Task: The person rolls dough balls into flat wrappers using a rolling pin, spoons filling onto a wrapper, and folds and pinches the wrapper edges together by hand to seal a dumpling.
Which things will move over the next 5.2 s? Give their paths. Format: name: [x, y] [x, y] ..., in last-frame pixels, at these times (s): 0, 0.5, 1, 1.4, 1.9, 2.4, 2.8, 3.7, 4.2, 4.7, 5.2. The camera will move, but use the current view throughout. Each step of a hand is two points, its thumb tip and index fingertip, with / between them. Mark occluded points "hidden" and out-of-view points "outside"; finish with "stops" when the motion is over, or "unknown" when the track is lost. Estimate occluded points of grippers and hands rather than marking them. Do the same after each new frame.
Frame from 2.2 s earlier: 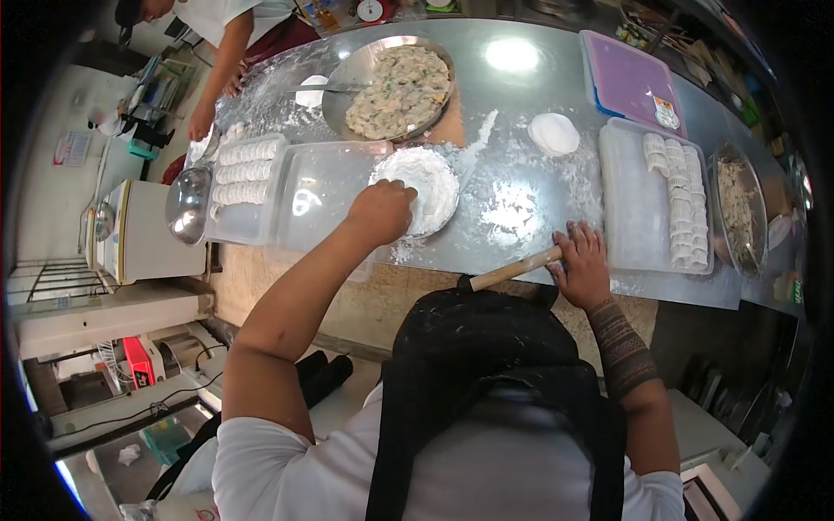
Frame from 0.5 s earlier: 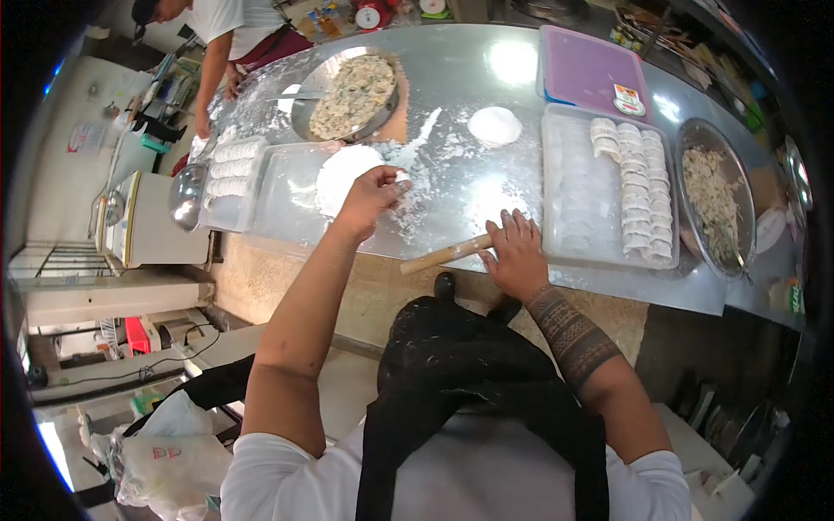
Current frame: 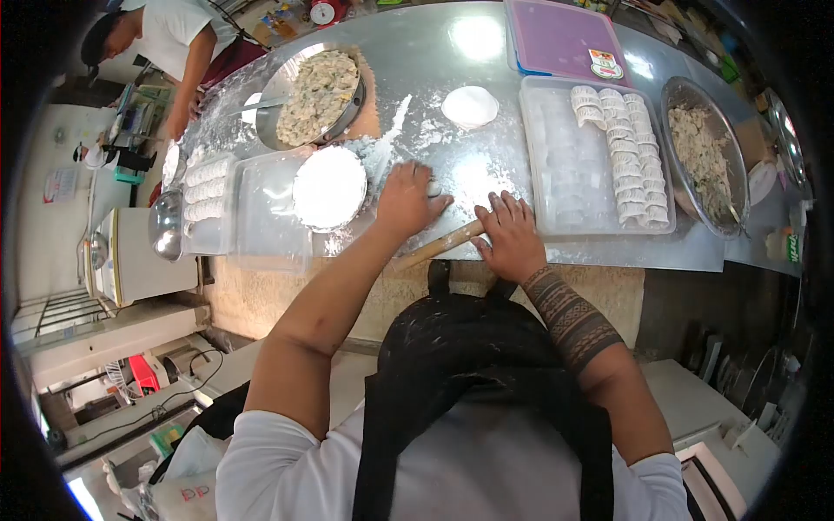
wooden rolling pin: [451, 240] [459, 234] [446, 240] [447, 240] [447, 241] [460, 234] [446, 247] [437, 224] [436, 231] stops
white dough piece: [434, 189] [434, 191] [435, 193] [442, 198] [438, 202] [441, 204] [444, 205] [436, 206] stops
left hand: [446, 198]/[430, 174] [484, 188]/[474, 149] [434, 150]/[430, 137] [446, 207]/[436, 190] [434, 168]/[432, 147] [484, 184]/[473, 146] [442, 210]/[435, 196] [423, 208]/[427, 198] [422, 213]/[427, 205] [425, 209]/[428, 201] [417, 211]/[422, 201]
right hand: [476, 238]/[481, 207] [477, 237]/[481, 206] [477, 237]/[481, 206] [477, 240]/[481, 207] [476, 239]/[482, 205] [478, 234]/[483, 200] [478, 237]/[474, 213] [446, 190]/[447, 154] [452, 198]/[449, 162] [452, 199]/[452, 164] [455, 209]/[457, 172]

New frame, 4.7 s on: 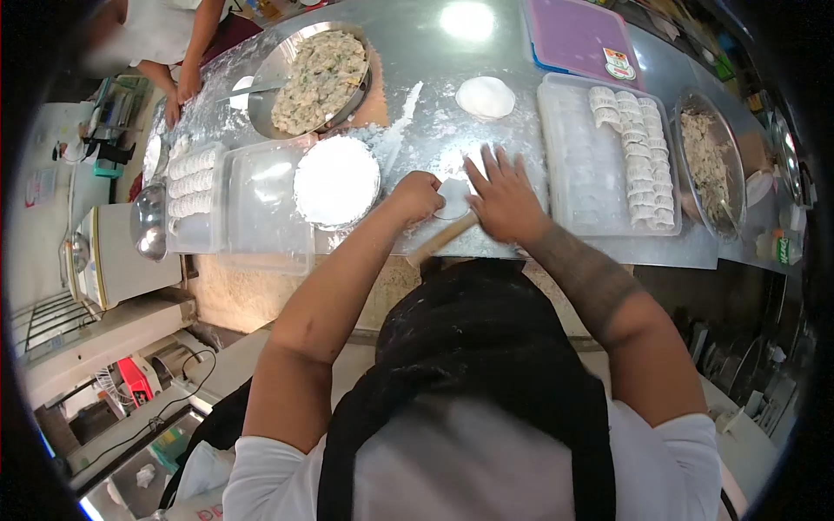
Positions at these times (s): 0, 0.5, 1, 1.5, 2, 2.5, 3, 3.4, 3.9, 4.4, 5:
wooden rolling pin: [456, 228] [457, 230] [460, 234] [460, 234] [463, 243] [461, 246] [453, 223] [474, 249] stops
white dough piece: [453, 198] [450, 202] [450, 201] [449, 200] [437, 195] [439, 201] [442, 201] [475, 131] [487, 98] stops
left hand: [439, 204]/[440, 195] [431, 206]/[434, 195] [436, 202]/[434, 195] [435, 200]/[430, 188] [436, 201]/[433, 202] [432, 203]/[425, 197] [437, 201]/[424, 189] [481, 120]/[477, 111] [456, 171]/[457, 156] [343, 185]/[345, 163] [339, 186]/[332, 170]
right hand: [470, 196]/[470, 159] [474, 207]/[476, 167] [481, 215]/[482, 174] [479, 214]/[479, 173] [484, 228]/[484, 187] [488, 232]/[485, 193] [460, 195]/[461, 155] [495, 247]/[501, 210] stops

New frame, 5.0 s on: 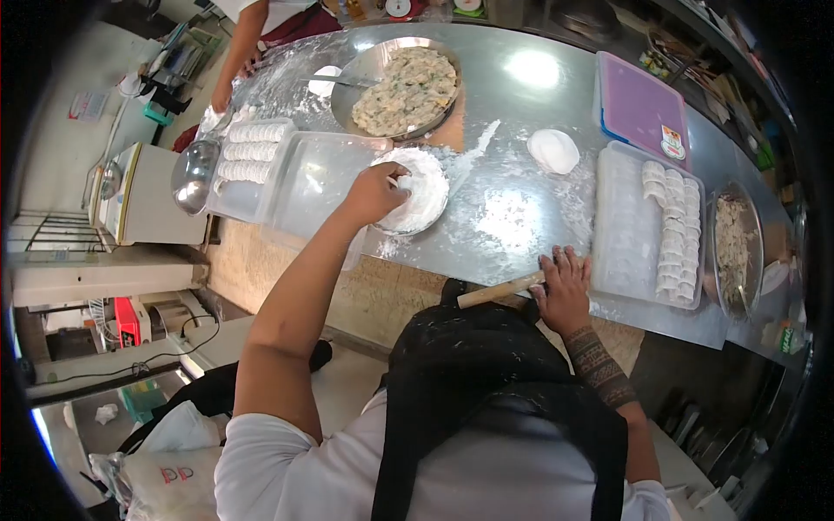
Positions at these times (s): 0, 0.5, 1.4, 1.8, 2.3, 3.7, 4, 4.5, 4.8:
wooden rolling pin: [509, 287] [513, 287] [512, 287] [510, 278] [511, 275] [505, 240] [503, 243] [502, 246] [508, 273]
white dough piece: [403, 182] [509, 225] [509, 227] [509, 229] hidden [507, 213] [506, 219] [504, 228] [505, 237]
left hand: [407, 195]/[403, 178] [511, 237]/[505, 218] [534, 183]/[532, 169] [512, 235]/[504, 220] [531, 205]/[533, 178] [498, 222]/[502, 205] [487, 226]/[491, 218] [491, 233]/[494, 224] [495, 229]/[500, 221]
right hand: [535, 286]/[545, 257] [534, 287]/[547, 259] [534, 286]/[547, 258] [533, 279]/[547, 253] [533, 276]/[548, 247] [522, 214]/[536, 180] [517, 210]/[527, 174] [516, 214]/[526, 180] [535, 256]/[542, 221]

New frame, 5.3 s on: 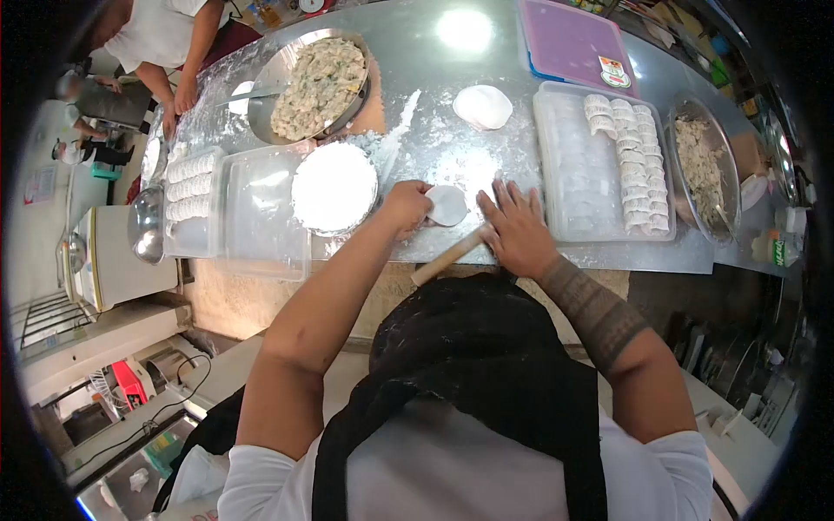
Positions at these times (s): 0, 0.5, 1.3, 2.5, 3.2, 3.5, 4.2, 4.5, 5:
wooden rolling pin: [460, 249] [458, 246] [443, 214] [460, 248] stops
white dough piece: [446, 204] [443, 208] [432, 198] [485, 106] stops
white dough piece: hidden hidden hidden hidden [331, 186] [355, 188] [422, 196] [442, 206] [442, 212]
left hand: [437, 204]/[438, 198] [434, 203]/[433, 196] [427, 207]/[419, 198] [341, 168]/[340, 154] [339, 196]/[335, 172] [344, 193]/[336, 174] [430, 203]/[417, 186] [454, 213]/[434, 195] [437, 217]/[435, 200]
right hand: [485, 228]/[482, 189] [477, 220]/[473, 181] [431, 168]/[431, 131] [486, 244]/[492, 208] stops

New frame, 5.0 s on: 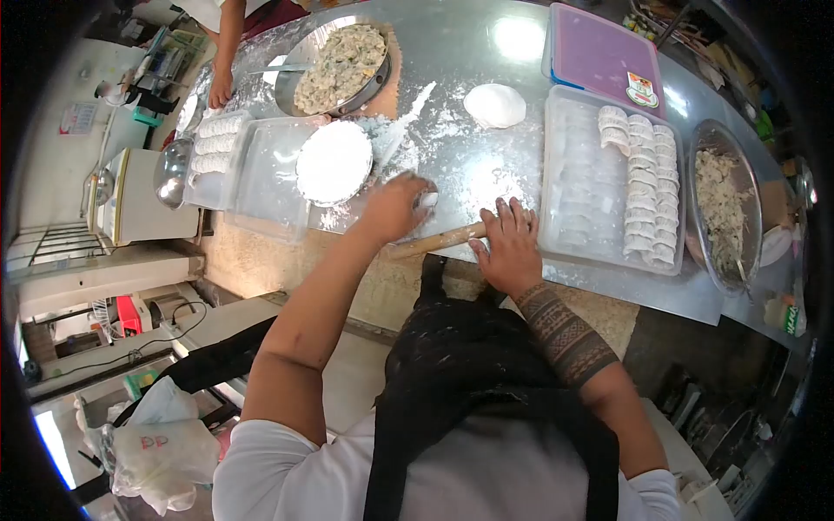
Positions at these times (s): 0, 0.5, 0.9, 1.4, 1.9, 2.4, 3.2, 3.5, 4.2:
white dough piece: [427, 199] [431, 177] [440, 178] [440, 177] [429, 180] [418, 183] hidden hidden [444, 187]
left hand: [424, 204]/[426, 188] [434, 177]/[425, 165] [439, 191]/[445, 170] [445, 191]/[439, 173] [489, 168]/[477, 126] [443, 127]/[446, 114] [442, 191]/[455, 179] [469, 150]/[467, 116] [446, 186]/[443, 176]
right hand: [475, 240]/[487, 210] [475, 240]/[487, 210] [475, 239]/[487, 210] [475, 239]/[487, 210] [475, 240]/[487, 209] [474, 239]/[486, 210] [481, 227]/[483, 217] [486, 231]/[488, 218] [478, 222]/[476, 211]

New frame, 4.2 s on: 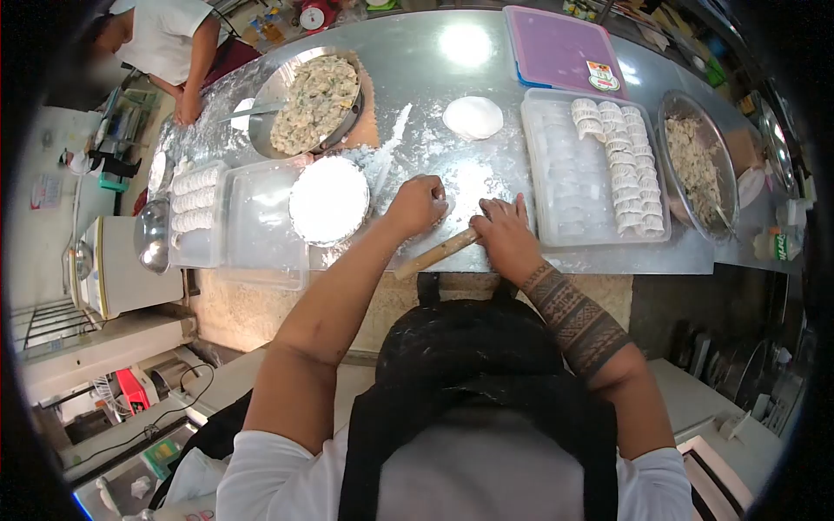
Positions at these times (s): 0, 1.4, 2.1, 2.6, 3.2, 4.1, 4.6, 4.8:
wooden rolling pin: [447, 247] [444, 255] [442, 242] [443, 247] [437, 229] [447, 260] [446, 260] [430, 229]
white dough piece: [442, 206] [443, 217] [440, 222] [438, 225] [430, 210] [432, 224] [428, 223] [424, 210]
left hand: [443, 205]/[438, 195] [434, 215]/[437, 207] [421, 225]/[426, 215] [422, 226]/[425, 219] [422, 218]/[418, 208] [417, 230]/[417, 226] [417, 226]/[416, 218] [414, 217]/[413, 204]
right hand: [482, 233]/[478, 223] [470, 232]/[467, 196] [452, 208]/[448, 173] [457, 218]/[451, 182] [436, 189]/[433, 156] [470, 236]/[463, 201] [470, 236]/[464, 202] [430, 187]/[423, 152]

